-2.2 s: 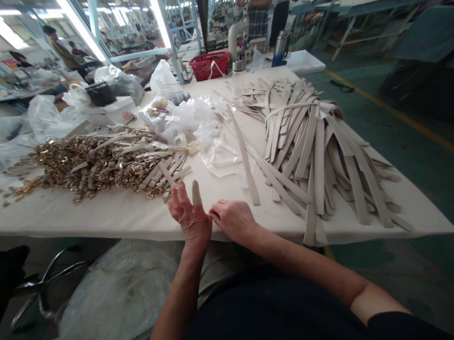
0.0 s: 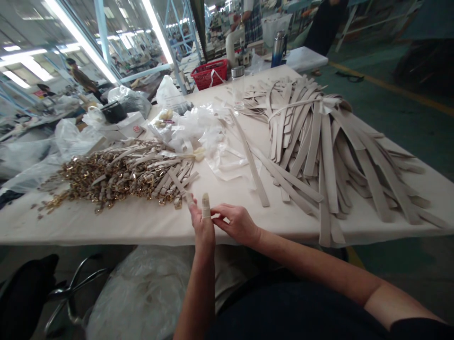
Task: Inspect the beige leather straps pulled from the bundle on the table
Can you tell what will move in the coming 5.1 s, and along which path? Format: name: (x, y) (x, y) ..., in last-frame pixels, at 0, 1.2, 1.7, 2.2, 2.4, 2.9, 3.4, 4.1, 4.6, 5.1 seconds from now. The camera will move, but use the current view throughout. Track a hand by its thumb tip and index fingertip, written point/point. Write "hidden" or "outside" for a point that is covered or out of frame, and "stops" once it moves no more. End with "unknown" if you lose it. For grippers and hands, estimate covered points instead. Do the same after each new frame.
left hand: (204, 196)/(190, 190) (219, 202)/(225, 194) (211, 199)/(205, 190) (209, 201)/(198, 190) (212, 204)/(201, 193) (217, 207)/(217, 207) (199, 202)/(224, 193) (208, 205)/(233, 198) (214, 205)/(235, 200) (221, 207)/(227, 200)
right hand: (212, 218)/(207, 216) (220, 219)/(218, 224) (215, 218)/(215, 220) (213, 217)/(214, 218) (214, 214)/(215, 218) (221, 236)/(218, 240) (217, 213)/(209, 208) (216, 216)/(208, 217) (221, 218)/(219, 222) (220, 227)/(225, 231)

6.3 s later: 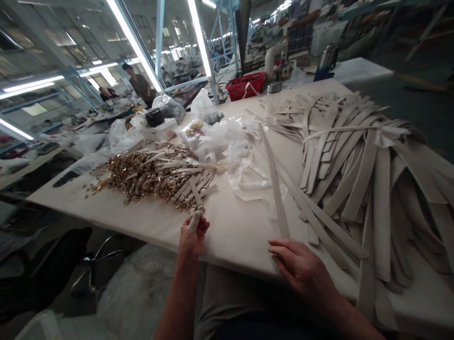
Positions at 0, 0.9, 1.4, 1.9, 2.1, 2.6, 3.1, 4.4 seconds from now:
left hand: (198, 213)/(198, 215) (217, 236)/(186, 211) (223, 232)/(180, 211) (198, 219)/(186, 207) (210, 228)/(180, 208) (242, 244)/(191, 213) (246, 249)/(200, 214) (218, 229)/(227, 216)
right hand: (277, 256)/(269, 252) (223, 245)/(217, 234) (212, 257)/(207, 251) outside (213, 283)/(208, 250) (222, 274)/(218, 254) (237, 265)/(241, 255) (235, 253)/(230, 251)

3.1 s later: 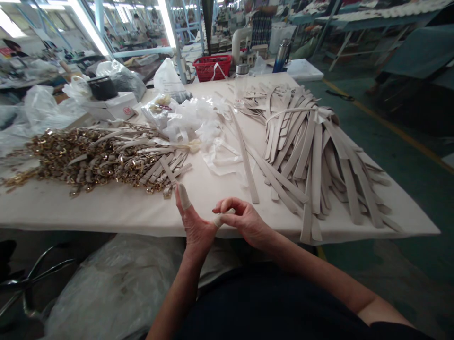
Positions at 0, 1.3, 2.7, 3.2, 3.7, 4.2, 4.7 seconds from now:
left hand: (226, 210)/(179, 185) (199, 197)/(205, 188) (213, 197)/(198, 180) (211, 206)/(196, 182) (212, 204)/(197, 181) (208, 197)/(210, 188) (219, 202)/(207, 183)
right hand: (220, 219)/(223, 212) (217, 213)/(212, 212) (220, 213)/(218, 215) (217, 214)/(220, 218) (221, 227)/(218, 230) (218, 220)/(210, 210) (223, 201)/(218, 203)

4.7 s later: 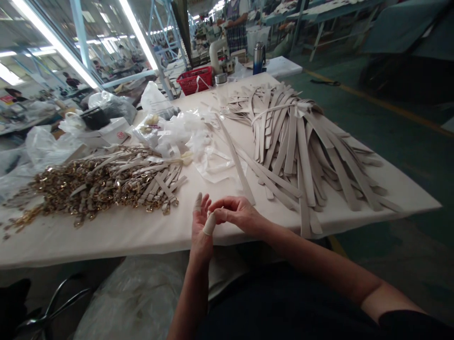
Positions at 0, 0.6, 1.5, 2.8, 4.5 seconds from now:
left hand: (213, 211)/(201, 193) (220, 214)/(201, 193) (201, 208)/(184, 194) (205, 213)/(214, 197) unknown
right hand: (214, 211)/(211, 212) (216, 216)/(216, 213) (209, 227)/(199, 228) (213, 213)/(213, 217) (195, 182)/(194, 189)

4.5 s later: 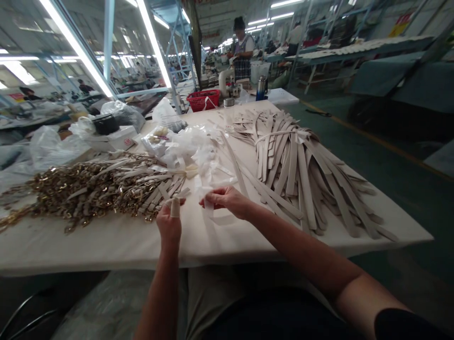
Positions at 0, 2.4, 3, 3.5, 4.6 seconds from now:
beige leather strap: (236, 166) (243, 178) (236, 181) (247, 207) (250, 215)
clear plastic sleeve: (209, 200) (191, 211) (192, 210) (185, 210) (186, 210)
right hand: (204, 196)/(200, 203) (247, 192)/(249, 196) (227, 198)/(231, 200) (216, 226)/(223, 228) (218, 226)/(224, 229)

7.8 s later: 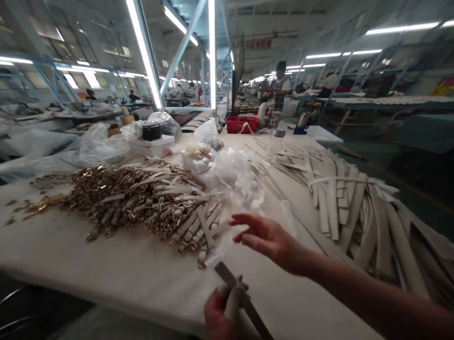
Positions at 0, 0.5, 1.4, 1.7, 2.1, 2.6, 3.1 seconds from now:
beige leather strap: (261, 327) outside outside outside outside outside outside
clear plastic sleeve: (216, 257) (248, 281) (302, 325) outside outside (293, 331) outside
left hand: (242, 284)/(240, 286) (286, 316)/(276, 301) outside outside outside outside outside/(290, 333)
right hand: (238, 233)/(229, 216) outside outside outside outside outside outside

